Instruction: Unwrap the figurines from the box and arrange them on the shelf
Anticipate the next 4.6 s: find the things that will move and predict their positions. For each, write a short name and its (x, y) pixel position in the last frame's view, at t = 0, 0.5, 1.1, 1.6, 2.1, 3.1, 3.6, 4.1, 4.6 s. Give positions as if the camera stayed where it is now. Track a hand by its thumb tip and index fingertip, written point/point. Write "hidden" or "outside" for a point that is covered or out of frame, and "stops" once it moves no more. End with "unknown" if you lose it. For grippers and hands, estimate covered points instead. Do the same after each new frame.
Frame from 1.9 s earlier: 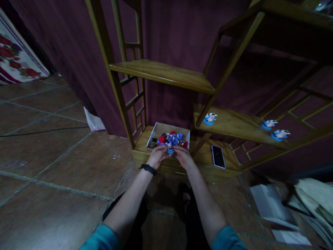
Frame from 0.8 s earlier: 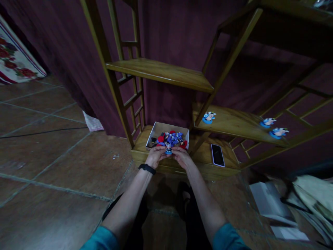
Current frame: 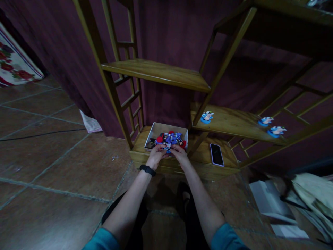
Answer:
left hand: (168, 151)/(166, 147) (168, 153)/(168, 143) (169, 153)/(171, 146) (169, 154)/(173, 147) (169, 155)/(174, 148) (167, 153)/(171, 145) (169, 151)/(167, 147) stops

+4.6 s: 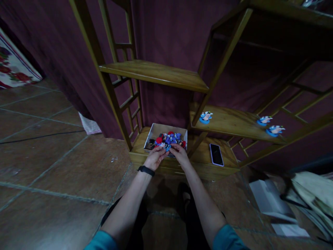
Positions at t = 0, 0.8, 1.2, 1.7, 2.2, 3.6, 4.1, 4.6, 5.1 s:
small figurine with round blue base: (166, 147) (169, 150) (168, 153) (169, 154) (168, 151) (170, 149) stops

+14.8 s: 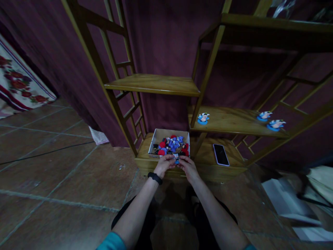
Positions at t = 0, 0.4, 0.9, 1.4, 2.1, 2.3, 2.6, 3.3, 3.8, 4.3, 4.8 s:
left hand: (178, 160)/(176, 158) (178, 161)/(176, 158) (175, 157)/(175, 155) (176, 158)/(175, 156) (176, 157)/(175, 155) (175, 157)/(175, 156) (176, 158)/(176, 157) (176, 159)/(175, 159) (180, 159)/(181, 157) (182, 166)/(183, 158) (181, 166)/(184, 158)

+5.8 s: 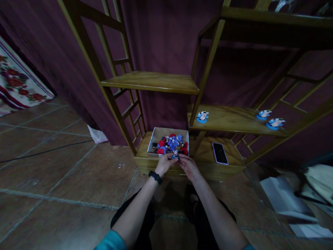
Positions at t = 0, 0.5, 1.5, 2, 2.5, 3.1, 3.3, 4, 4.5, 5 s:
left hand: (179, 160)/(178, 156) (174, 155)/(174, 154) stops

